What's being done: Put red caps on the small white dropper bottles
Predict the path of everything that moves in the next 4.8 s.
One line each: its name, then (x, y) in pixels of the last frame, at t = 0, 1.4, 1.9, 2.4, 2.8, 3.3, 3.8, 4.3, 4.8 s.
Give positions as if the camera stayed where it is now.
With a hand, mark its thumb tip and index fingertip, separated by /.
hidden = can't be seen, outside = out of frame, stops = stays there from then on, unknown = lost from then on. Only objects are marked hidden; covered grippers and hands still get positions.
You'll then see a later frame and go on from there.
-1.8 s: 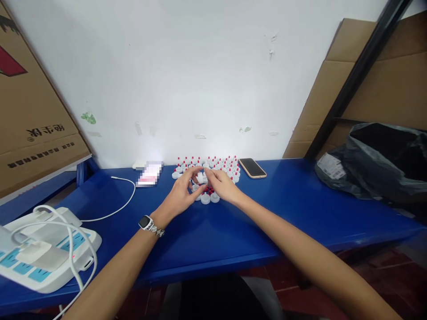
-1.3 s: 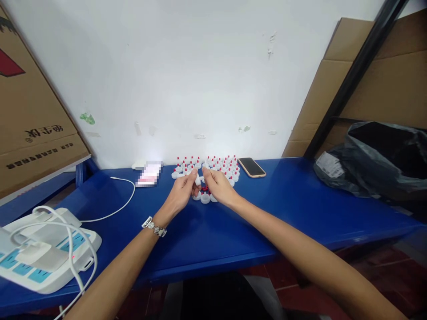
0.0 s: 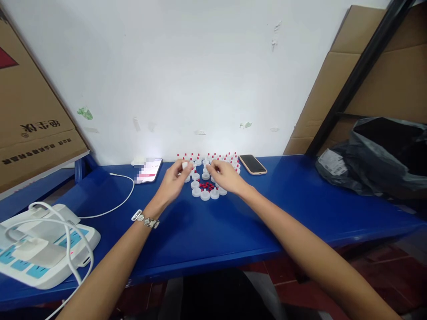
white dropper nozzle: hidden hidden (192, 174) (197, 172) (201, 174) (200, 174) (200, 174) (192, 169) (194, 174)
left hand: (191, 165)/(191, 170) (191, 178)/(189, 182) (188, 177)/(188, 181) (200, 177)/(197, 168) (204, 180)/(203, 167) (207, 182)/(203, 167) (207, 182)/(203, 168) (196, 170)/(194, 166) (197, 178)/(195, 169)
right hand: (209, 165)/(215, 174) (196, 168)/(197, 171) (193, 173)/(197, 174) (201, 163)/(206, 171) (205, 163)/(211, 178) (205, 164)/(210, 178) (205, 165)/(209, 179) (208, 170)/(215, 177) (200, 170)/(199, 171)

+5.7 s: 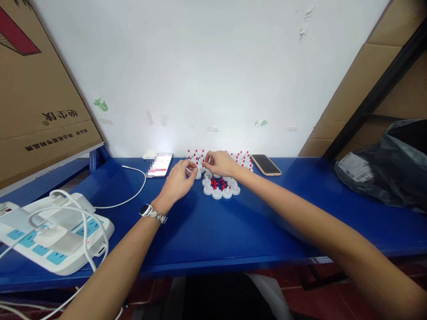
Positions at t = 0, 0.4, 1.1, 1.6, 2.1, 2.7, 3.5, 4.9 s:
white dropper nozzle: (202, 168) (201, 163) (219, 171) (214, 169) (214, 169) (214, 171) (207, 166) (195, 176)
left hand: (198, 170)/(197, 169) (198, 169)/(195, 164) (223, 179)/(224, 166) (216, 166)/(215, 170) (214, 167)/(213, 176) (215, 164)/(214, 178) (202, 158)/(212, 168) (189, 172)/(193, 171)
right hand: (203, 164)/(206, 164) (203, 158)/(207, 163) (223, 157)/(225, 173) (220, 161)/(221, 176) (221, 159)/(223, 174) (221, 160)/(223, 175) (238, 150)/(238, 169) (211, 160)/(209, 160)

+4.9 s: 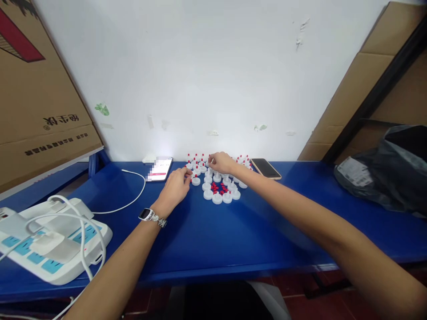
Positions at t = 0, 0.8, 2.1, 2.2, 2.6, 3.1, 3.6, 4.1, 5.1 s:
white dropper nozzle: hidden (208, 169) (215, 172) (217, 173) (214, 171) (204, 174) (197, 178) hidden hidden
left hand: (189, 176)/(193, 175) (211, 176)/(208, 163) (222, 174)/(219, 171) (225, 182)/(218, 161) (219, 170)/(217, 175) (210, 177)/(207, 170) (200, 181)/(196, 176) (184, 182)/(185, 181) (211, 181)/(211, 174)
right hand: (211, 164)/(209, 164) (213, 161)/(216, 172) (221, 163)/(223, 179) (222, 162)/(225, 179) (222, 162)/(227, 179) (220, 181)/(224, 182) (201, 172)/(200, 174) (193, 174)/(194, 170) (211, 168)/(219, 177)

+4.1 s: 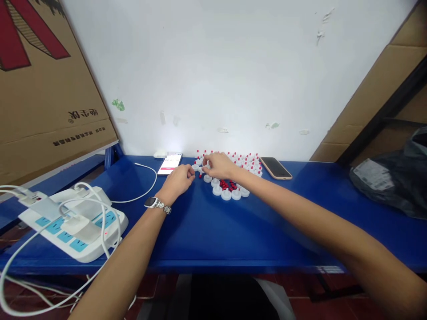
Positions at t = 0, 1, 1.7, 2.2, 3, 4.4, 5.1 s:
left hand: (194, 177)/(194, 176) (222, 176)/(221, 170) (225, 175)/(226, 164) (226, 169)/(223, 170) (228, 168)/(225, 170) (206, 177)/(209, 177) (204, 171)/(205, 170)
right hand: (203, 169)/(204, 166) (222, 164)/(230, 173) (227, 162)/(238, 177) (229, 161)/(232, 175) (233, 158)/(237, 173) (210, 167)/(209, 168) (206, 162)/(207, 162)

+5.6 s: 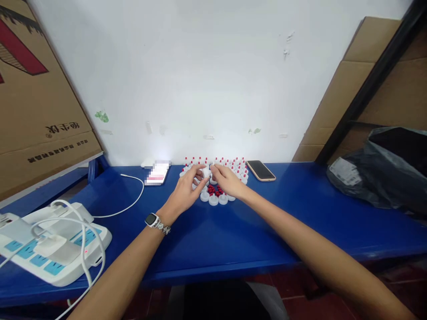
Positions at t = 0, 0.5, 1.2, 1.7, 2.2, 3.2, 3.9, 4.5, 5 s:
white dropper nozzle: (206, 172) (211, 178) (205, 174) (202, 178) (195, 184) hidden hidden hidden hidden
white dropper nozzle: hidden hidden hidden hidden hidden (202, 167) (211, 177) (210, 177) (194, 171)
left hand: (208, 179)/(207, 167) (209, 175)/(210, 185) (207, 172)/(207, 179) (207, 181)/(203, 175) (199, 185)/(200, 177) (202, 180)/(198, 166) (214, 184)/(213, 173) (216, 181)/(212, 179) (195, 166)/(196, 178)
right hand: (209, 166)/(213, 178) (214, 167)/(218, 182) (215, 174)/(222, 182) (205, 174)/(205, 174) (201, 169)/(198, 170) (205, 162)/(206, 164) (214, 168)/(220, 182) (215, 168)/(220, 182) (226, 166)/(234, 178)

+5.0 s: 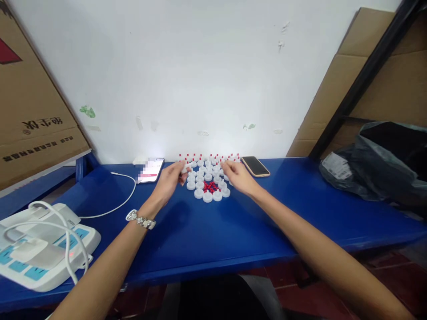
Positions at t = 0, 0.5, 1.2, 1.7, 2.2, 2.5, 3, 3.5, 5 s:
white dropper nozzle: (185, 168) (198, 176) (189, 180) hidden hidden hidden hidden hidden hidden
white dropper nozzle: hidden hidden hidden hidden (205, 168) (210, 167) (195, 168) (200, 171) hidden
left hand: (187, 162)/(189, 175) (204, 180)/(203, 173) (192, 179)/(190, 177) (191, 178)/(190, 178) (207, 177)/(205, 164) (211, 173)/(213, 161) (194, 158)/(200, 175) (204, 175)/(201, 169) (193, 177)/(194, 178)
right hand: (219, 162)/(227, 174) (203, 171)/(203, 171) (196, 164)/(195, 166) (193, 158)/(194, 158) (209, 162)/(212, 168) (215, 158)/(217, 172) (220, 154)/(222, 169) (208, 169)/(207, 170) (198, 156)/(200, 155)

